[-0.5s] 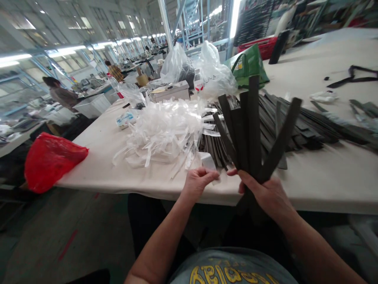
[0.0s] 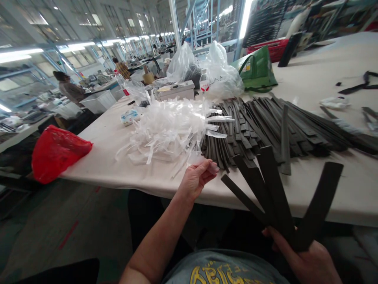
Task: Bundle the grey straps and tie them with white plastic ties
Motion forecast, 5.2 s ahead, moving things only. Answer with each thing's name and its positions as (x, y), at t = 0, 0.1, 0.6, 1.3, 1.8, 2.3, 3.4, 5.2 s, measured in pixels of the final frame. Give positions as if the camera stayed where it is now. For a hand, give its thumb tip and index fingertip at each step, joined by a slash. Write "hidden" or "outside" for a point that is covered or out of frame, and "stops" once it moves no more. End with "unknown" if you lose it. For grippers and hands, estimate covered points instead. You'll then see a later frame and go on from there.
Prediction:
bunch of grey straps: (281, 209) (277, 211) (270, 202) (268, 203) (256, 204) (258, 198) (261, 185) hidden
white plastic strip: (204, 163) (202, 163) (199, 161) (201, 162) (202, 157) (205, 164) (230, 179) hidden
left hand: (209, 161)/(210, 163) (209, 162)/(209, 165) (207, 162)/(206, 167) (207, 161)/(209, 163) (210, 164)/(209, 165) (215, 169)/(210, 163) (244, 186)/(244, 183) (196, 172)/(197, 176)
right hand: (271, 231)/(267, 235) (269, 231)/(265, 234) (262, 223)/(260, 224) (260, 221)/(258, 220) (260, 220)/(261, 214) (250, 212)/(250, 220) (251, 208)/(247, 214) unknown

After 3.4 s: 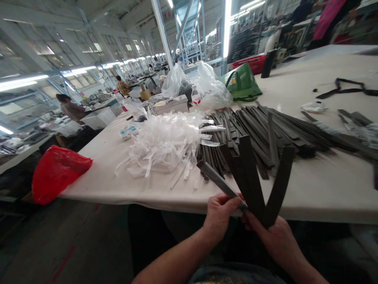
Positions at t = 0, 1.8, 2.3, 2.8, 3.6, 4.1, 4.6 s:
bunch of grey straps: (254, 189) hidden (234, 174) (238, 172) (230, 171) (278, 195) (276, 226)
white plastic strip: hidden (187, 172) (220, 187) (219, 182) (229, 202) (199, 166) (200, 164)
single grey strap: hidden hidden hidden hidden hidden (246, 182) (242, 203)
left hand: (235, 192)/(237, 188) (191, 181)/(194, 185) (219, 200)/(222, 207) (214, 195)/(216, 202) (233, 206)/(229, 206) (211, 177)/(210, 183) (210, 170)/(212, 175)

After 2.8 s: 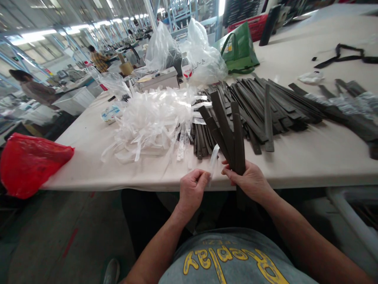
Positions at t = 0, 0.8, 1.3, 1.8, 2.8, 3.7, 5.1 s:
bunch of grey straps: (233, 148) (225, 148) (272, 168) (267, 195) (250, 184) (246, 183) (343, 206)
white plastic strip: (213, 160) (224, 178) (193, 146) (193, 143) (201, 143) (199, 145) (192, 150)
single grey strap: hidden hidden (240, 158) (236, 179) (223, 170) (216, 166) (219, 183)
left hand: (209, 174)/(211, 180) (228, 182)/(224, 182) (206, 155)/(204, 162) (205, 148)/(207, 153) (229, 172)/(230, 173) (203, 143)/(208, 147) (179, 134)/(187, 138)
right hand: (222, 170)/(224, 166) (225, 173)/(225, 170) (261, 191)/(253, 194) (261, 212)/(253, 211) (243, 200)/(240, 208) (240, 196)/(234, 202) (289, 203)/(275, 206)

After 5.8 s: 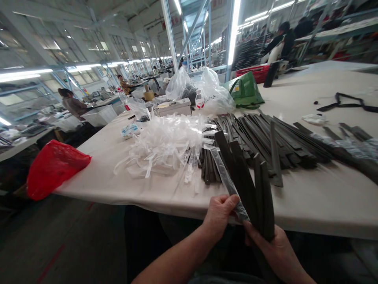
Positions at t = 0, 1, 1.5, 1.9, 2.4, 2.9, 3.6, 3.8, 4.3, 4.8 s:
bunch of grey straps: (253, 197) (249, 194) (249, 190) (250, 186) (250, 181) (210, 167) (267, 228) (266, 229) (261, 231) (257, 232)
white plastic strip: (229, 185) (245, 211) hidden hidden hidden hidden hidden hidden hidden hidden
white plastic strip: hidden hidden hidden hidden (191, 173) (212, 202) (186, 167) (189, 170) (183, 169) (182, 170)
left hand: (237, 196)/(237, 210) (241, 203)/(245, 206) (174, 182)/(172, 184) (183, 177)/(179, 171) (192, 179)/(197, 182) (217, 212)/(221, 215) (193, 173)/(195, 177) (195, 173)/(197, 176) (191, 172)/(193, 174) (190, 173)/(192, 174)
right hand: (244, 223)/(250, 242) (255, 219)/(257, 233) unknown

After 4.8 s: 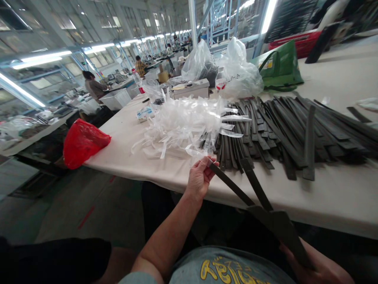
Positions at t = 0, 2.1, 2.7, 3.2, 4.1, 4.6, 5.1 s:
bunch of grey straps: (273, 221) hidden hidden (315, 171) (231, 168) (228, 163) (226, 165)
white plastic strip: hidden hidden (204, 157) (213, 165) (221, 187) (230, 201) (221, 186)
left hand: (207, 157)/(209, 158) (223, 179)/(225, 176) (210, 173)/(210, 175) (209, 181)/(209, 183) (215, 203)/(212, 198) (230, 198)/(230, 196) (242, 206)/(235, 202)

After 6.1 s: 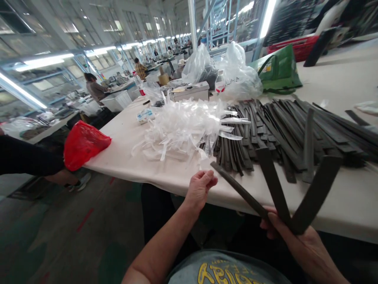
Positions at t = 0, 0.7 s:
bunch of grey straps: (286, 209) (277, 227)
left hand: (212, 171)/(211, 177) (207, 163)/(210, 169)
right hand: (269, 214)/(262, 211) (268, 234)/(262, 222)

